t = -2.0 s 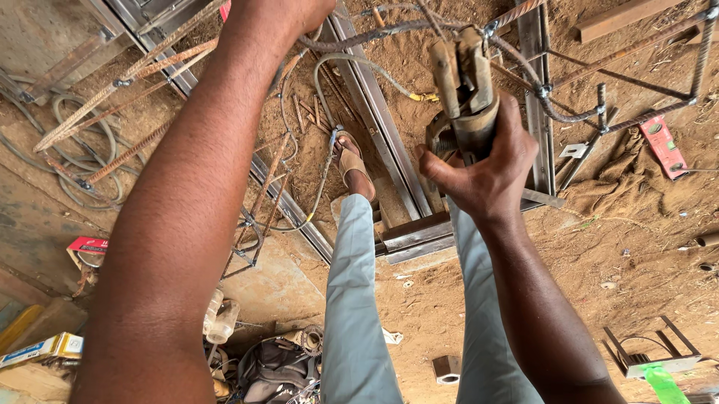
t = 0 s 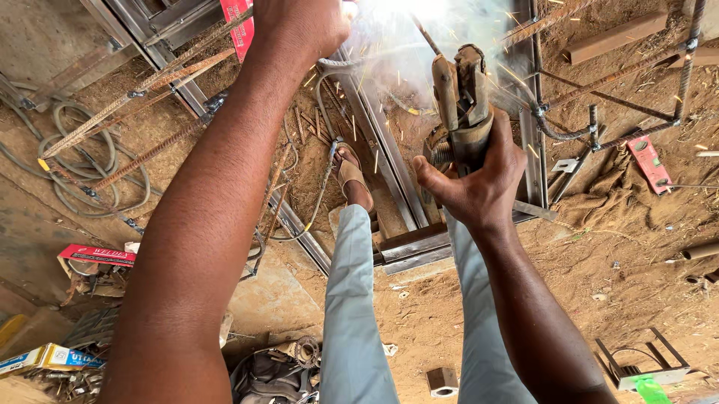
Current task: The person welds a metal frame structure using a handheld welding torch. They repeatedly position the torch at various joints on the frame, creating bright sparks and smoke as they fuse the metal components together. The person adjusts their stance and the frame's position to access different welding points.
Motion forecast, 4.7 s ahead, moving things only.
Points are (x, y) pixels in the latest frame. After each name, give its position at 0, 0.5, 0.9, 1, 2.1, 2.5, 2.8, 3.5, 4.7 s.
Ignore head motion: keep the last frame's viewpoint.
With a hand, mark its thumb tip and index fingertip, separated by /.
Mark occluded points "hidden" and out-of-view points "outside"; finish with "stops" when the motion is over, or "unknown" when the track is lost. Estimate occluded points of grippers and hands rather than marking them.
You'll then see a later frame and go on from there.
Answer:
welding torch (electrode holder): (469, 126) (466, 125) (490, 135) (493, 134) (500, 151) (390, 184) (342, 244) (361, 219) (367, 212)
right hand: (418, 154)/(470, 109) (421, 154)/(470, 104) (433, 165)/(492, 113) (435, 167)/(493, 117) (442, 171)/(496, 130) (409, 233)/(413, 170) (421, 267)/(409, 217) outside outside

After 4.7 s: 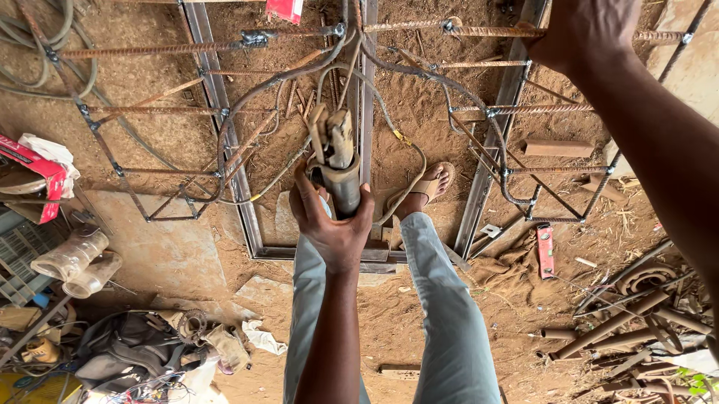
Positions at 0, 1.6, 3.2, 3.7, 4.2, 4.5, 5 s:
welding torch (electrode holder): (339, 171) (349, 150) (341, 160) (344, 155) stops

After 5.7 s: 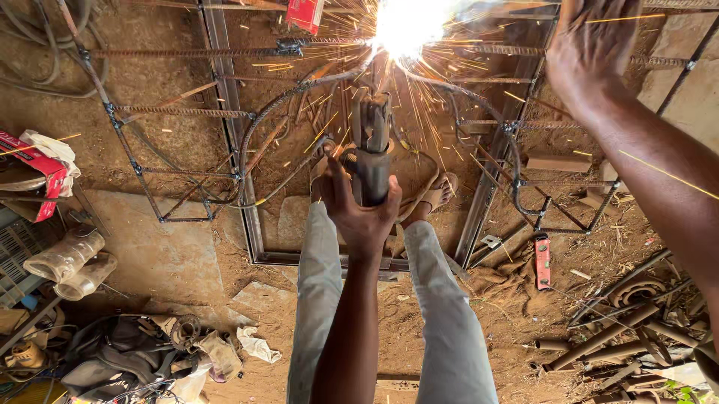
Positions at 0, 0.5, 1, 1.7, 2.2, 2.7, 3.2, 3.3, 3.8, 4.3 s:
welding torch (electrode holder): (373, 153) (373, 153) (372, 152) (383, 166) (421, 147) (425, 142) stops
left hand: (391, 182)/(335, 151) (392, 183)/(333, 151) (391, 181)/(336, 152) (402, 188)/(348, 156) (438, 173)/(383, 135) (434, 172)/(388, 131) stops
right hand: (569, 28)/outside (572, 36)/outside (576, 28)/outside (573, 29)/(577, 6) (555, 43)/(565, 16) (554, 49)/(552, 13) (550, 49)/(552, 7) (548, 51)/(551, 8) (545, 55)/(554, 5) (541, 56)/outside

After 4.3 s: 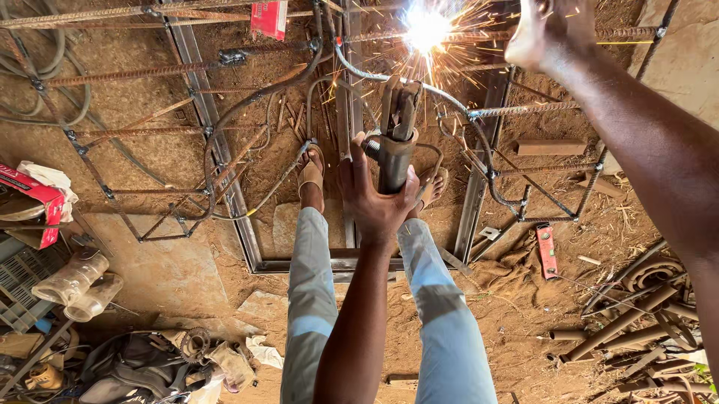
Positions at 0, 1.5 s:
welding torch (electrode holder): (397, 139) (369, 161)
left hand: (409, 171)/(358, 136) (389, 181)/(336, 154)

